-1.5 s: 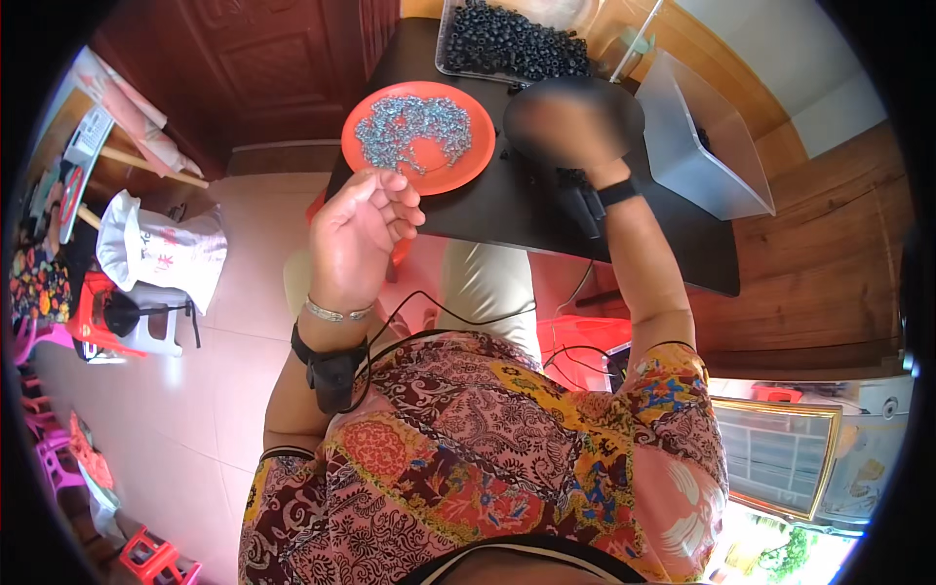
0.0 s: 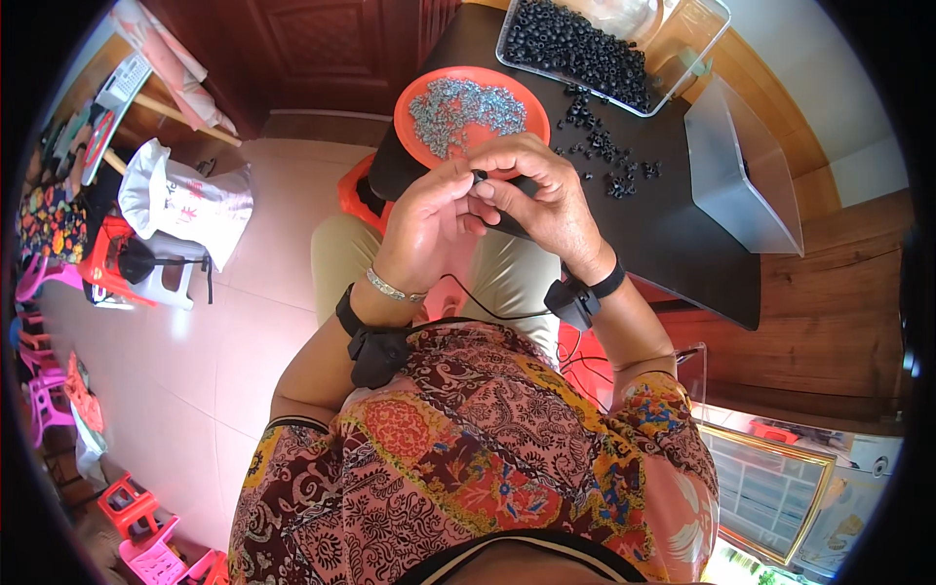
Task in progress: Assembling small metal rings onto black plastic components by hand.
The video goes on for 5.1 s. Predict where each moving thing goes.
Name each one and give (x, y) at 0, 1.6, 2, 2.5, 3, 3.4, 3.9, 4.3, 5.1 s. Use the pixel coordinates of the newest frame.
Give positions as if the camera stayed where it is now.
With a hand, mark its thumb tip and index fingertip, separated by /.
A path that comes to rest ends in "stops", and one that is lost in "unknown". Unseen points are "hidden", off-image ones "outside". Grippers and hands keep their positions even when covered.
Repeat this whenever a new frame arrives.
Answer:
black plastic housing: (480, 177) (451, 112) (460, 106) (470, 101) (481, 95) (481, 108) (442, 77) (388, 104) (396, 123)
left hand: (462, 172)/(483, 176) (432, 110)/(452, 117) (489, 116)/(486, 106) (491, 124)/(487, 115) (473, 94)/(477, 100) (483, 114)/(483, 100) (436, 75)/(442, 79) (378, 101)/(391, 103) (389, 119)/(403, 116)
right hand: (484, 189)/(477, 167) (496, 94)/(488, 98) (488, 99)/(477, 104) (491, 97)/(477, 101) (487, 96)/(475, 98) (493, 91)/(481, 94) (486, 99)/(484, 101) (469, 140)/(453, 133) (472, 158)/(459, 157)

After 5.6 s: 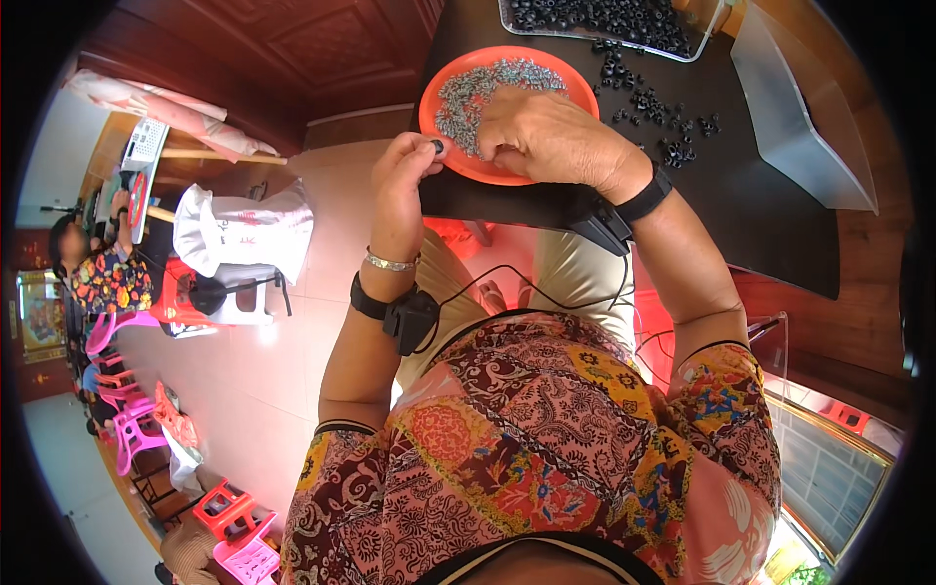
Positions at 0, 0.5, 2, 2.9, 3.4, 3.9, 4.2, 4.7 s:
black plastic housing: (437, 146) (442, 152) hidden (441, 142) (480, 152) (462, 153) (460, 163) (480, 166)
small coiled metal ring: hidden hidden (452, 122) (441, 140) (480, 150) (462, 151) (460, 161) (480, 164)
left hand: (422, 146)/(441, 142) (429, 151)/(450, 152) (438, 123)/(471, 120) (417, 141)/(450, 147) (454, 152)/(489, 163) (437, 152)/(472, 163) (435, 160)/(469, 171) (453, 164)/(489, 174)
right hand: (506, 151)/(499, 153) (510, 146)/(501, 144) (473, 130)/(455, 119) (617, 98)/(606, 91) (599, 92)/(594, 88) (502, 146)/(479, 137) (495, 166)/(475, 156) (502, 148)/(489, 145)

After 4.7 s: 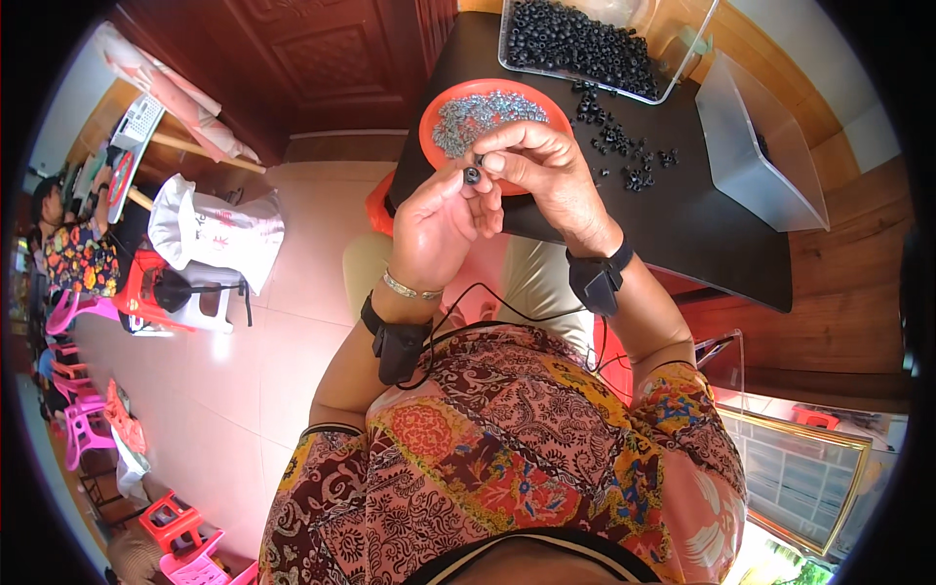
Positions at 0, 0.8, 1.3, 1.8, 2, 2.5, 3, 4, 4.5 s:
left hand: (448, 171)/(478, 184) (453, 174)/(485, 186) (453, 179)/(489, 185) (460, 179)/(485, 178) (461, 179)/(482, 179) (460, 179)/(473, 182) (472, 179)/(498, 170) (455, 181)/(479, 187) (441, 180)/(465, 186)
right hand: (493, 160)/(483, 156) (491, 178)/(482, 169) (495, 181)/(486, 169) (483, 189)/(487, 164) (486, 189)/(487, 167) (483, 185)/(479, 163) (545, 152)/(547, 138) (549, 139)/(546, 126) (594, 116)/(590, 109)

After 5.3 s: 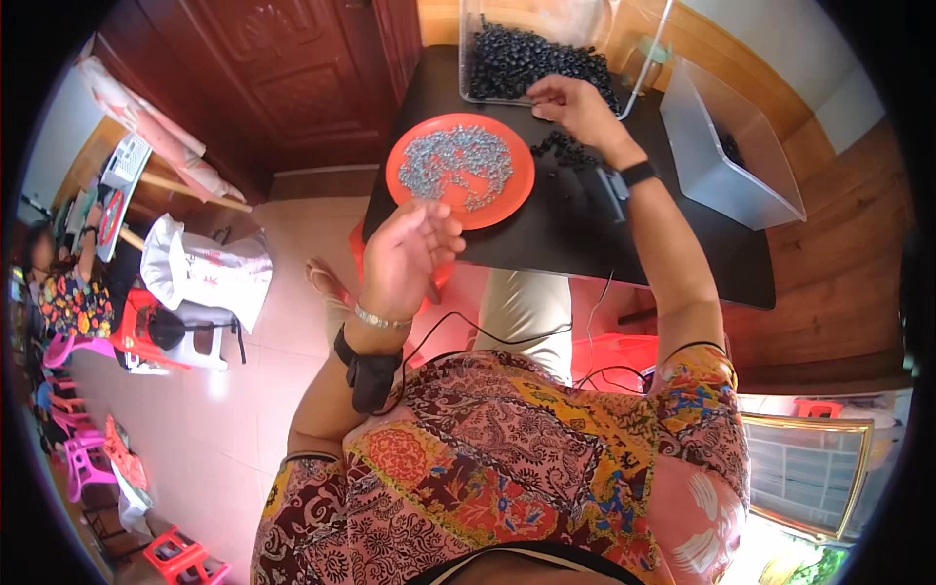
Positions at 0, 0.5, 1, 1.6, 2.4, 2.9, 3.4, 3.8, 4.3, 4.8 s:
black plastic housing: hidden (449, 162) (446, 169) (447, 181) (441, 187) (439, 190) (418, 177) (380, 186) (381, 192) (432, 189)
left hand: (415, 211)/(439, 212) (433, 161)/(459, 159) (431, 165)/(462, 161) (429, 180)/(456, 173) (422, 183)/(453, 172) (424, 183)/(457, 171) (400, 178)/(428, 182) (367, 187)/(388, 189) (366, 194)/(389, 195) (413, 189)/(438, 194)
right hand: (536, 112)/(530, 94) (453, 178)/(436, 145) (453, 183)/(441, 158) (451, 197)/(442, 174) (449, 204)/(438, 180) (446, 206)/(436, 182) (455, 179)/(446, 159) (486, 176)/(480, 173) (488, 205)/(483, 201) (463, 169)/(456, 162)

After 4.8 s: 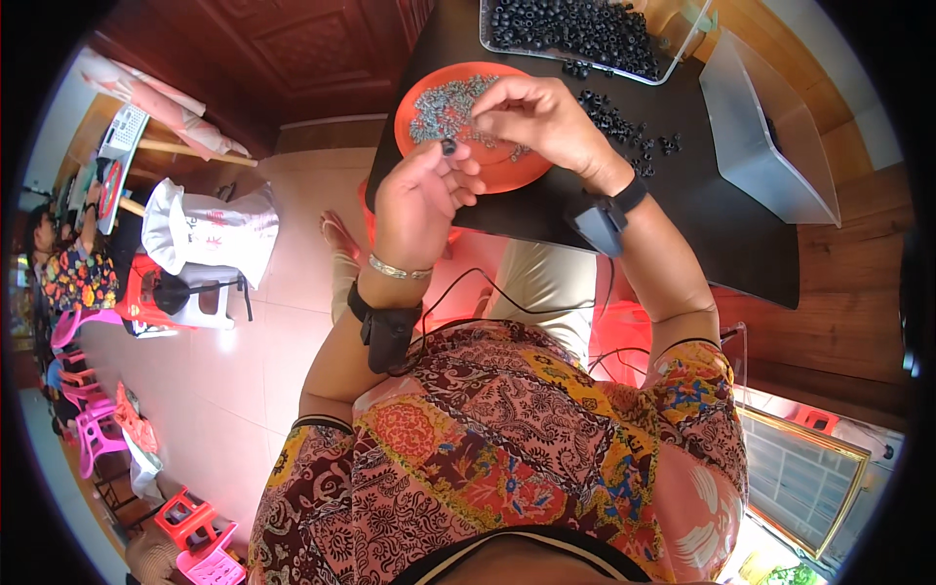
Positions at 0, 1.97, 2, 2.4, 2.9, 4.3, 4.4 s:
black plastic housing: (449, 146) (423, 150) (422, 151) (418, 153) (408, 152) (474, 130) (478, 130)
small coiled metal ring: (471, 120) (424, 148) (422, 149) (419, 151) (408, 151) (474, 129) (478, 128)
left hand: (427, 146)/(455, 152) (403, 152)/(432, 158) (404, 153)/(432, 158) (401, 154)/(430, 160) (390, 150)/(419, 155) (458, 129)/(483, 131) (462, 129)/(490, 130)
right hand: (484, 125)/(476, 117) (599, 99)/(601, 96) (595, 105)/(597, 102) (588, 110)/(597, 108) (592, 108)/(593, 103) (499, 111)/(488, 98) (497, 113)/(489, 101)

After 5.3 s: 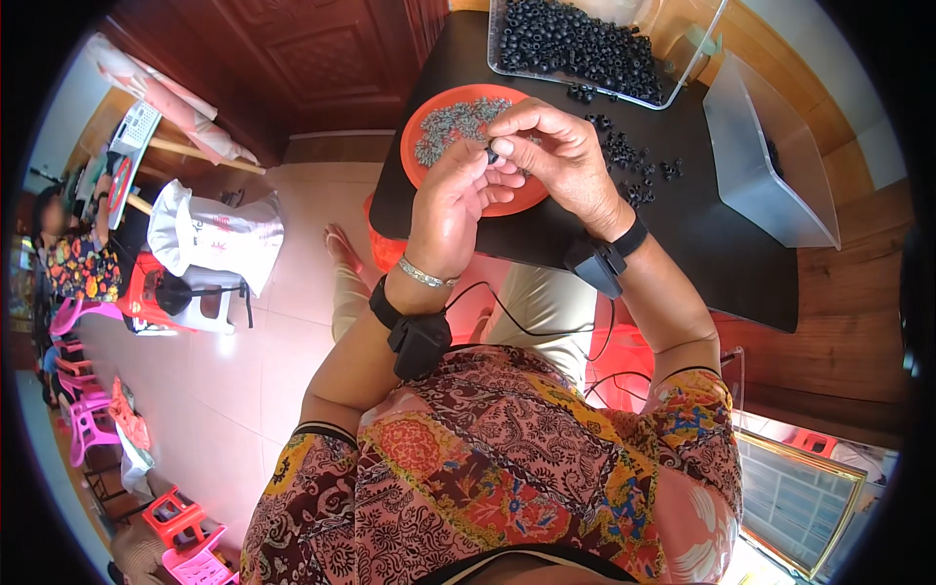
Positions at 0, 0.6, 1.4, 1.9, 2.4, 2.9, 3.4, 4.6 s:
black plastic housing: (491, 155) (488, 156) (578, 233) (731, 515) (605, 245) (481, 160) (494, 162) (472, 156)
left hand: (475, 152)/(498, 152) (470, 152)/(498, 159) (530, 199)/(596, 267) (747, 436)/(722, 500) (578, 214)/(609, 267) (462, 152)/(491, 169) (476, 159)/(503, 170) (450, 152)/(483, 162)
right hand: (501, 147)/(491, 131) (501, 145)/(489, 145) (517, 120)/(512, 120) (503, 123)/(505, 115) (510, 119)/(506, 118) (509, 122)/(500, 122) (502, 139)/(488, 134) (498, 142)/(477, 136)

